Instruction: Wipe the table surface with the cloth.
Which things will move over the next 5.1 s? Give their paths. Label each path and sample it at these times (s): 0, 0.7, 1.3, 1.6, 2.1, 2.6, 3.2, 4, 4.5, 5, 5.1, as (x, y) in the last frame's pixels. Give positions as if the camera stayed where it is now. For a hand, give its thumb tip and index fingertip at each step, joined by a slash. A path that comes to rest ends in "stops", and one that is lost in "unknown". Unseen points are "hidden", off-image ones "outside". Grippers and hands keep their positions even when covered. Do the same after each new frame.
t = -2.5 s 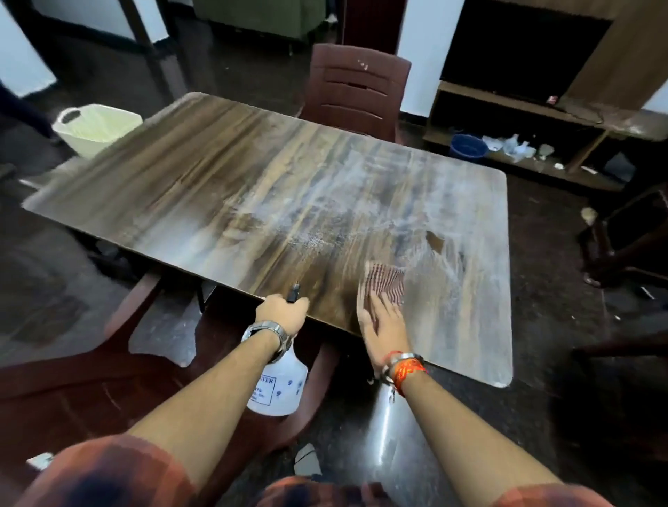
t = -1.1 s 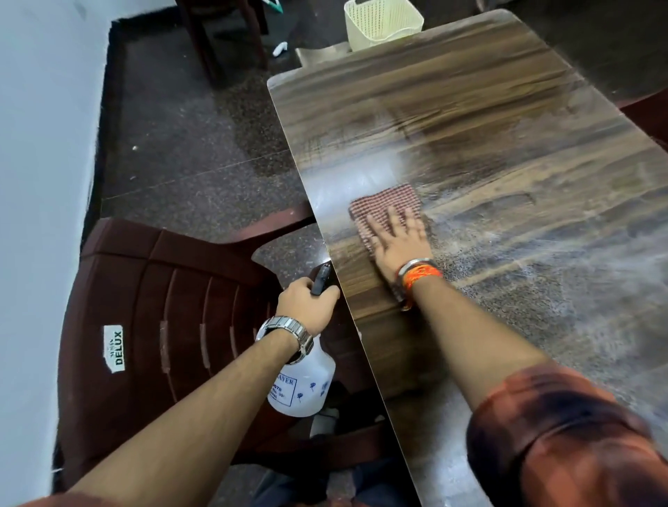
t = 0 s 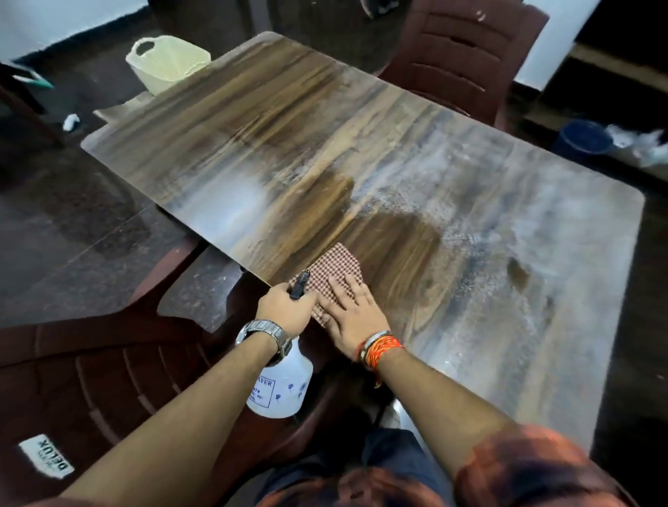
white spray bottle with black nozzle: (280, 374) (334, 476) outside (436, 450) (472, 413) (556, 453) (536, 449) outside outside outside outside
red checkered cloth: (334, 276) (441, 358) (546, 422) (535, 385) (533, 335) (543, 304) (488, 365) (517, 273) (572, 286) (568, 394) (569, 394)
left hand: (314, 290)/(303, 306) (391, 386)/(374, 391) (466, 428)/(447, 431) (495, 368)/(479, 378) (514, 325)/(499, 342) (539, 344)/(544, 372) (498, 343)/(503, 366) (578, 418)/(589, 434) (609, 424)/(611, 440) (650, 440)/(652, 459) (652, 444)/(650, 460)
right hand: (327, 319)/(320, 297) (431, 396)/(427, 360) (519, 446)/(520, 406) (519, 416)/(514, 376) (529, 368)/(515, 333) (542, 332)/(524, 303) (524, 423)/(482, 399) (536, 313)/(504, 288) (594, 314)/(558, 291) (601, 438)/(562, 415) (602, 426)/(563, 405)

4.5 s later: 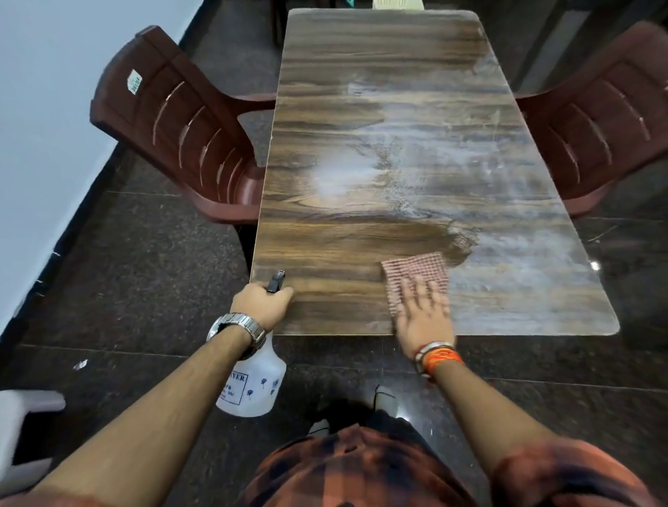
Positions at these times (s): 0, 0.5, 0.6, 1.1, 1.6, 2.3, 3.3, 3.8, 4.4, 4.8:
white spray bottle with black nozzle: (252, 374) (243, 397) (240, 401) (300, 402) (434, 387) (434, 401) (466, 377) (483, 334) (571, 300) (588, 293)
red checkered cloth: (415, 280) (313, 297) (314, 300) (480, 304) (532, 291) (404, 277) (488, 278) (585, 279) (559, 269) (540, 242)
left hand: (287, 290)/(282, 303) (288, 307)/(281, 324) (285, 309)/(280, 324) (340, 315)/(331, 332) (461, 304)/(454, 319) (440, 305)/(441, 319) (494, 292)/(482, 304) (522, 265)/(505, 276) (569, 231)/(571, 243) (557, 221)/(567, 236)
right hand: (403, 306)/(409, 281) (297, 335)/(297, 303) (308, 334)/(306, 304) (460, 325)/(470, 302) (514, 311)/(519, 289) (411, 325)/(399, 294) (481, 314)/(473, 288) (584, 300)/(583, 286) (566, 315)/(546, 285) (553, 274)/(527, 257)

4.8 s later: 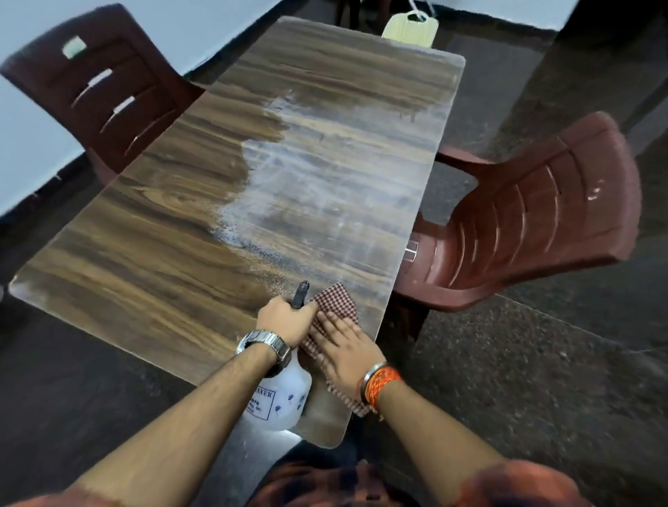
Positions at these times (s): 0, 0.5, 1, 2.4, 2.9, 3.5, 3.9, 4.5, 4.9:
white spray bottle with black nozzle: (278, 390) (278, 382) (329, 331) (284, 286) (277, 235) (289, 206) (296, 201) (317, 222) (336, 257)
red checkered cloth: (334, 319) (353, 256) (357, 244) (232, 233) (279, 127) (309, 86) (256, 116) (282, 147) (297, 210)
left hand: (312, 300)/(305, 320) (282, 290)/(279, 307) (317, 252)/(314, 272) (258, 221)/(259, 240) (247, 184)/(249, 197) (269, 167)/(270, 174) (279, 166)/(278, 174) (294, 181)/(294, 185) (316, 196)/(316, 208)
right hand: (320, 358)/(315, 328) (347, 270)/(338, 249) (355, 262)/(345, 247) (256, 251)/(235, 247) (273, 147)/(267, 134) (304, 103)/(300, 92) (264, 128)/(251, 122) (301, 160)/(281, 156) (333, 249)/(307, 239)

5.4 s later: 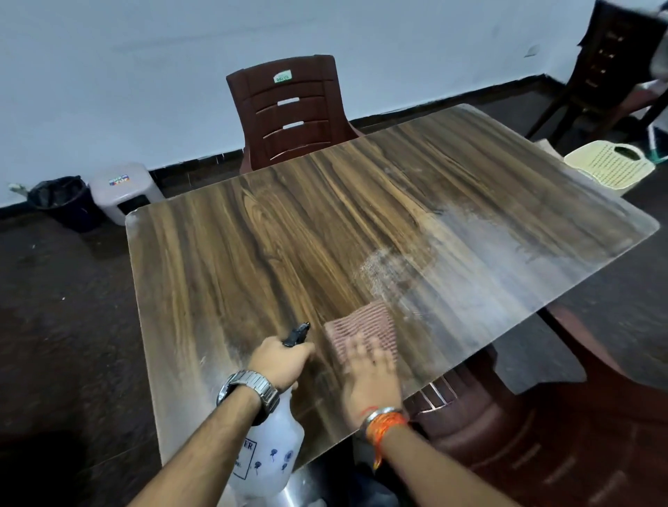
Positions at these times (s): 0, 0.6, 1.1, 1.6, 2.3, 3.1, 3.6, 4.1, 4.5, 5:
white spray bottle with black nozzle: (266, 441) (306, 477) (525, 448) (562, 427) (573, 407) (613, 366) (572, 348) (556, 330) (565, 318) (593, 301)
red checkered cloth: (362, 335) (462, 353) (632, 373) (652, 349) (588, 280) (499, 288) (451, 326) (375, 254) (440, 303) (445, 226)
left hand: (310, 349)/(304, 360) (357, 381)/(351, 392) (547, 354)/(542, 368) (553, 337)/(557, 355) (525, 327)/(529, 344) (544, 309)/(551, 323) (493, 318)/(501, 325) (481, 306)/(491, 316) (490, 291)/(499, 300) (522, 271)/(533, 280)
right hand: (344, 381)/(345, 354) (471, 388)/(452, 349) (661, 349)/(642, 328) outside/(650, 300) (595, 253)/(580, 240) (528, 309)/(500, 300) (483, 339)/(456, 342) (386, 266)/(362, 259) (468, 310)/(442, 319) (457, 239)/(433, 233)

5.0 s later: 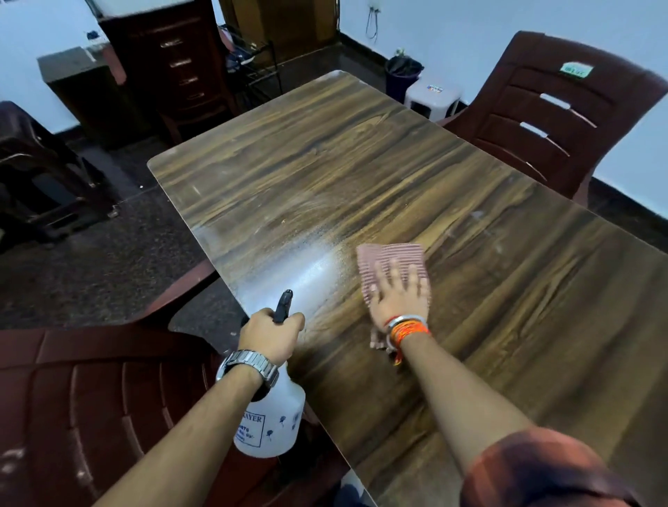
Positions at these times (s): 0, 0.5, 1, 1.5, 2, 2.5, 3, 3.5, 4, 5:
white spray bottle with black nozzle: (268, 412) (260, 491) outside outside outside outside (385, 489) (346, 388) (336, 382) outside
red checkered cloth: (391, 275) (441, 349) (475, 485) outside (620, 506) (588, 475) (532, 411) (437, 278) (516, 244) outside
left hand: (298, 318)/(286, 331) (305, 388)/(291, 403) (391, 475)/(373, 491) outside outside outside (454, 400)/(440, 412) (396, 306)/(383, 315) (374, 313)/(364, 320) outside
right hand: (374, 288)/(377, 265) (418, 367)/(427, 338) outside outside outside/(624, 506) outside/(593, 480) (501, 419)/(514, 394) (412, 297)/(409, 269) (483, 248)/(490, 229) outside

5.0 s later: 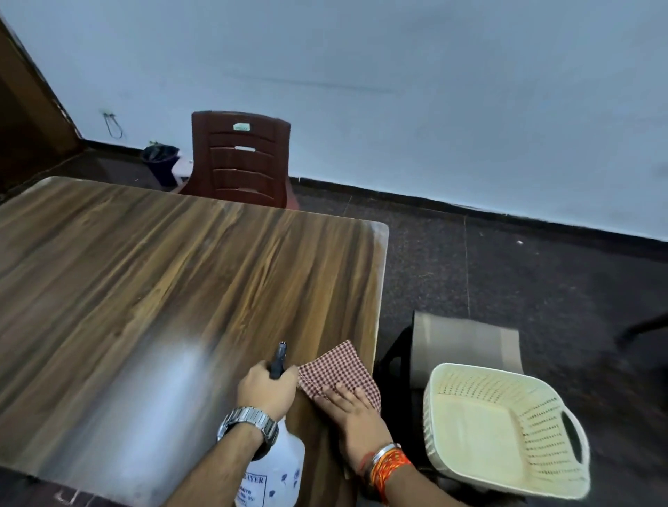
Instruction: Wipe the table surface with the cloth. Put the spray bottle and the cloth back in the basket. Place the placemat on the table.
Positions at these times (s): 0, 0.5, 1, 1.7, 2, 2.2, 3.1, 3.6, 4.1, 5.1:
white spray bottle with black nozzle: (271, 463) (373, 461) (451, 447) (490, 413) (481, 421) (475, 420) (466, 414) stops
red checkered cloth: (339, 376) (460, 428) (557, 449) (527, 435) (527, 421) (513, 426) (497, 418) stops
beige woven placemat: (466, 345) (466, 345) (466, 345) (466, 345) (466, 345) (466, 345) (466, 345) (460, 348) (470, 332) (226, 485)
left hand: (294, 365)/(289, 380) (395, 398)/(379, 379) (480, 424)/(470, 383) (500, 416)/(485, 384) (489, 431)/(478, 398) (488, 433)/(471, 393) (453, 342)/(444, 329) (444, 327)/(409, 310) (454, 313)/(448, 312) (164, 488)/outside
right hand: (336, 429)/(314, 390) (473, 414)/(466, 385) (566, 454)/(564, 415) (545, 445)/(525, 413) (541, 441)/(515, 405) (510, 455)/(484, 422) (507, 339)/(505, 338) (497, 339)/(509, 328) (498, 319)/(510, 312) (252, 441)/(255, 393)

